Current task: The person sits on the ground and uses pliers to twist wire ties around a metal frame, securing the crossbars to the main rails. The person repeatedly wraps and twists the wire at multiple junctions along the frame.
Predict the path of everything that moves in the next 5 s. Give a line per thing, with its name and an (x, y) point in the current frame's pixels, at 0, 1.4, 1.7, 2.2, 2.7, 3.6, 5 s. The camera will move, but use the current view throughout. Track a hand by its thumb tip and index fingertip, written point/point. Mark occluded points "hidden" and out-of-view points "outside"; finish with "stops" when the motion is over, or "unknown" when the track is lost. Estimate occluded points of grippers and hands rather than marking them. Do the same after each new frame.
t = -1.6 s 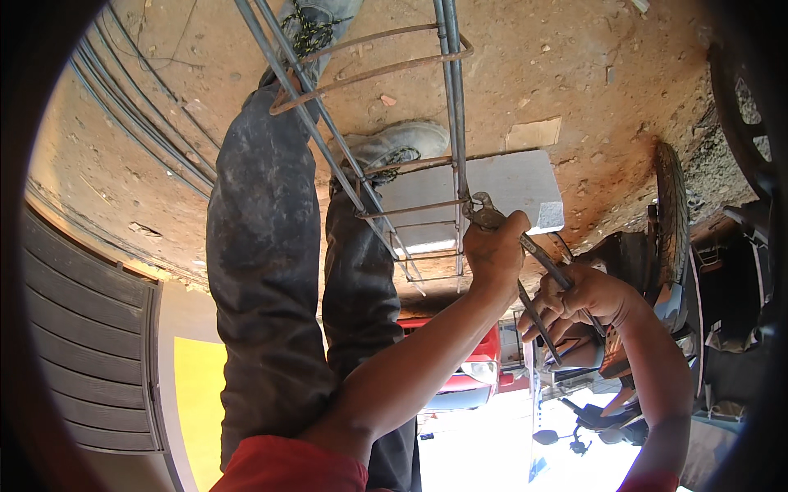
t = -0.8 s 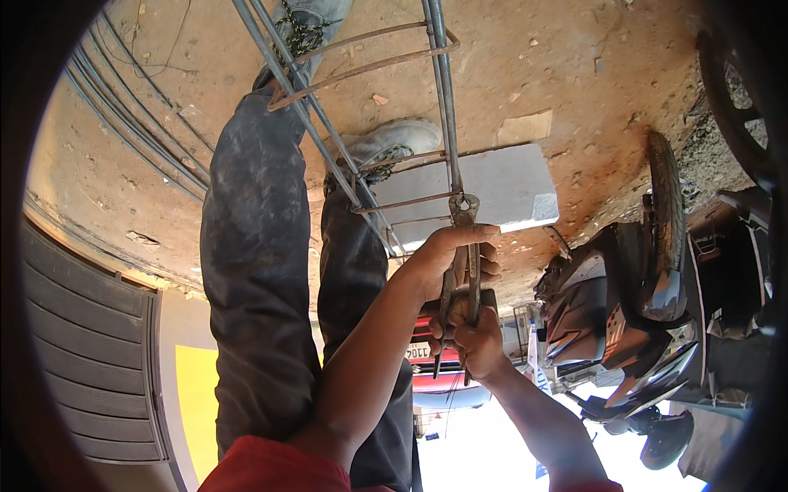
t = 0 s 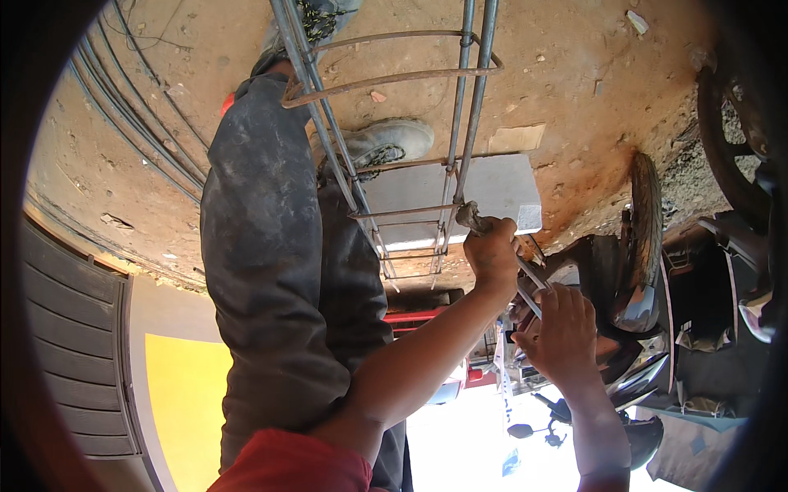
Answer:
long steel pincer pliers: (502, 248) (505, 253) (510, 229) (505, 194) (496, 235) (495, 219) (494, 250)
left hand: (511, 220)/(502, 231) (519, 209)/(508, 223) (513, 191)/(509, 201) (512, 166)/(509, 169) (505, 215)/(510, 211) (504, 188)/(498, 208) (506, 214)/(498, 220)
right hand: (521, 339)/(545, 297) (526, 284)/(518, 270) (563, 265)/(566, 233) (560, 190)/(554, 175) (532, 285)/(534, 289) (543, 233)/(544, 230) (525, 298)/(528, 321)

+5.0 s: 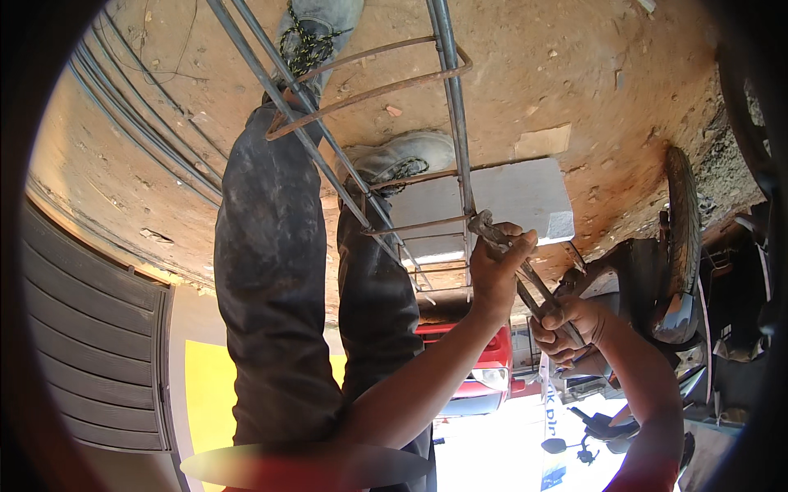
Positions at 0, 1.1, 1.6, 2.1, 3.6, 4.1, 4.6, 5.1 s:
long steel pincer pliers: (516, 263) (371, 293) (429, 218) (426, 246) stops
thin tie wire piece: hidden hidden (324, 299) (239, 186) (217, 162) (266, 119) (261, 103) (290, 66)
left hand: (523, 226)/(518, 231) (407, 264)/(390, 250) (353, 273)/(340, 257) (264, 184)/(255, 153) (351, 79)/(255, 59) (305, 81)/(239, 72) (269, 99)/(244, 81) (260, 123)/(250, 75)
right hand: (546, 315)/(550, 338) (328, 343)/(333, 321) (365, 241)/(391, 241) (231, 191)/(249, 164) (300, 117)/(273, 95) (298, 118)/(266, 97) (283, 126)/(248, 111) (326, 76)/(335, 83)

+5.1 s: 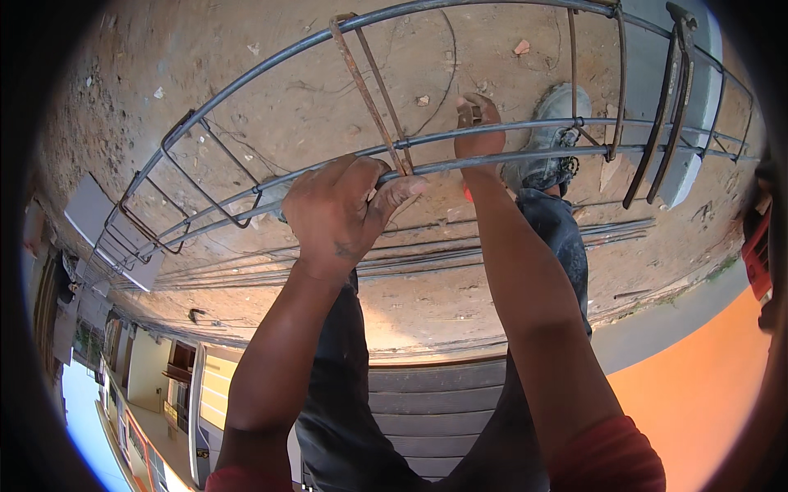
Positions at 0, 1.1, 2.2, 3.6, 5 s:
thin tie wire piece: (412, 135) (401, 210) (392, 177) (405, 171) (400, 148)
left hand: (418, 188)/(372, 179) (353, 235)/(359, 237) (388, 217)/(366, 221) (387, 188)/(375, 193) (384, 153)/(367, 147)
right hand: (456, 102)/(469, 96) (437, 140)/(433, 136) (419, 155)/(417, 136) (432, 173)/(430, 153) (431, 153)/(431, 133)

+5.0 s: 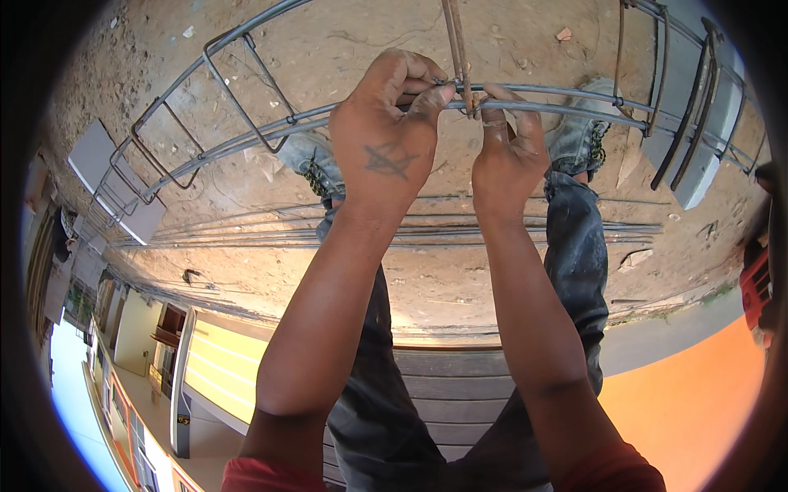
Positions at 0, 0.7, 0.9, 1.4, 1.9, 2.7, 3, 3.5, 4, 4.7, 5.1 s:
long steel pincer pliers: (696, 101) (696, 101) (696, 101) (696, 101) (696, 101) (696, 101) (696, 101) (696, 101) (696, 101) (700, 94) (742, 301)
thin tie wire piece: (458, 93) (462, 97) (461, 107) (473, 126) (471, 128) (471, 143) (468, 137) (470, 124) stops
left hand: (447, 91)/(432, 82) (440, 92)/(442, 75) (450, 114)/(439, 94) (465, 131)/(449, 118) (435, 159)/(426, 103) (466, 184)/(449, 174) (444, 163)/(441, 163) (421, 107)/(449, 119) (560, 236)/(549, 225) (462, 118)/(432, 103) (473, 118)/(438, 108)
right hand: (483, 108)/(486, 87) (492, 112)/(496, 92) (494, 110)/(497, 92) (477, 124)/(483, 109) (464, 154)/(472, 122) (474, 126)/(476, 129) (478, 124)/(481, 117) (469, 137)/(469, 131) (487, 138)/(457, 136) (674, 116)/(705, 106) (679, 342)/(714, 315)

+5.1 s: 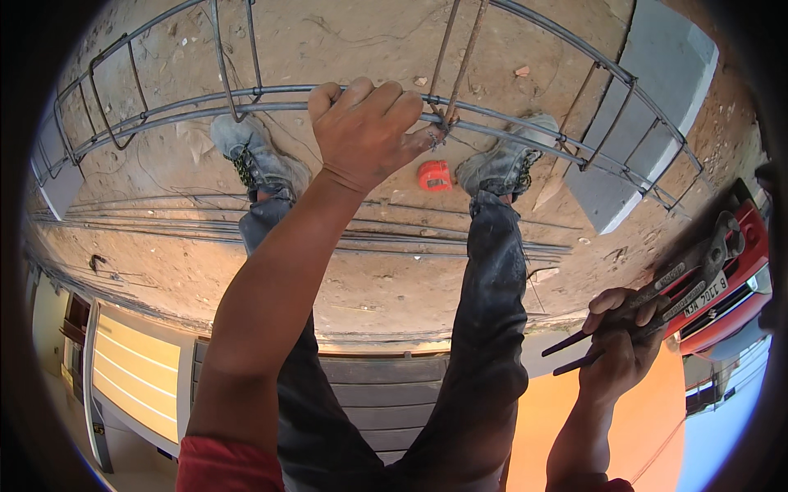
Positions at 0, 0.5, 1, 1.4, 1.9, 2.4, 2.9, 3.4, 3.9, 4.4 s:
long steel pincer pliers: (669, 295) (452, 221) (441, 217) (428, 205) (430, 182) (439, 201) (451, 210) (432, 216) (444, 180) (449, 160)
thin tie wire piece: (440, 135) (440, 135) (449, 134) (446, 127) (458, 127) (459, 133) (454, 131) (451, 128) (465, 126) (459, 122)
left hand: (433, 130)/(407, 114) (436, 129)/(407, 112) (441, 129)/(412, 108) (424, 123)/(419, 109) (408, 116)/(417, 109) (435, 127)/(417, 110) (439, 127)/(417, 108) (434, 125)/(421, 105) (426, 114)/(417, 105) (417, 116)/(412, 105)
right hand: (608, 334)/(640, 311) (455, 295)/(445, 247) (453, 297)/(440, 258) (463, 296)/(449, 263) (424, 220)/(422, 201) (445, 240)/(432, 211) (463, 245)/(458, 202) (477, 234)/(451, 207) (441, 194)/(435, 192) (433, 167)/(432, 165)

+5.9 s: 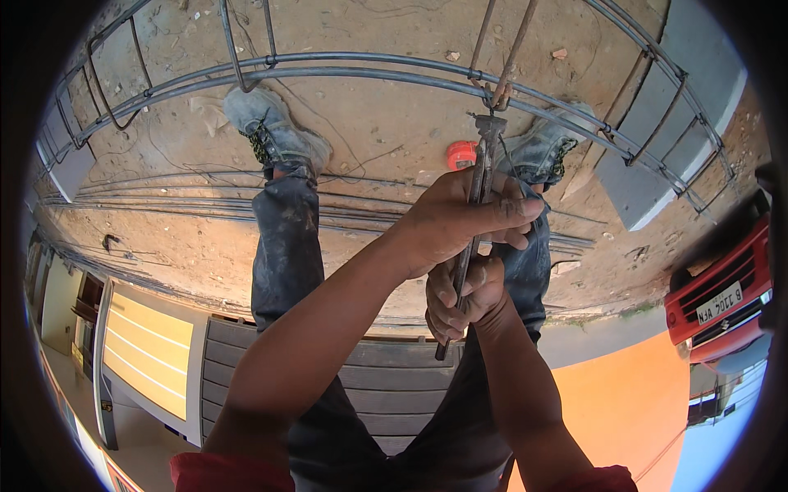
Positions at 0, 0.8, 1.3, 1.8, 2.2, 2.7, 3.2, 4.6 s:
long steel pincer pliers: (478, 197) (476, 185) (479, 174) (515, 159) (532, 135) (477, 183) (469, 177) (483, 171)
thin tie wire piece: (492, 114) (498, 111) (502, 111) (499, 102) (486, 97) (486, 112) (495, 108) (491, 114)
left hand: (515, 211)/(503, 202) (515, 202)/(466, 197) (516, 189)/(484, 166) (564, 181)/(544, 189) (585, 138)/(563, 133) (510, 211)/(478, 192) (487, 221)/(449, 192) (489, 197)/(476, 193)
right hand: (478, 284)/(443, 295) (457, 285)/(429, 268) (456, 278)/(431, 230) (509, 241)/(552, 212) (581, 181)/(585, 155) (452, 279)/(440, 249) (428, 285)/(411, 270) (477, 280)/(458, 250)

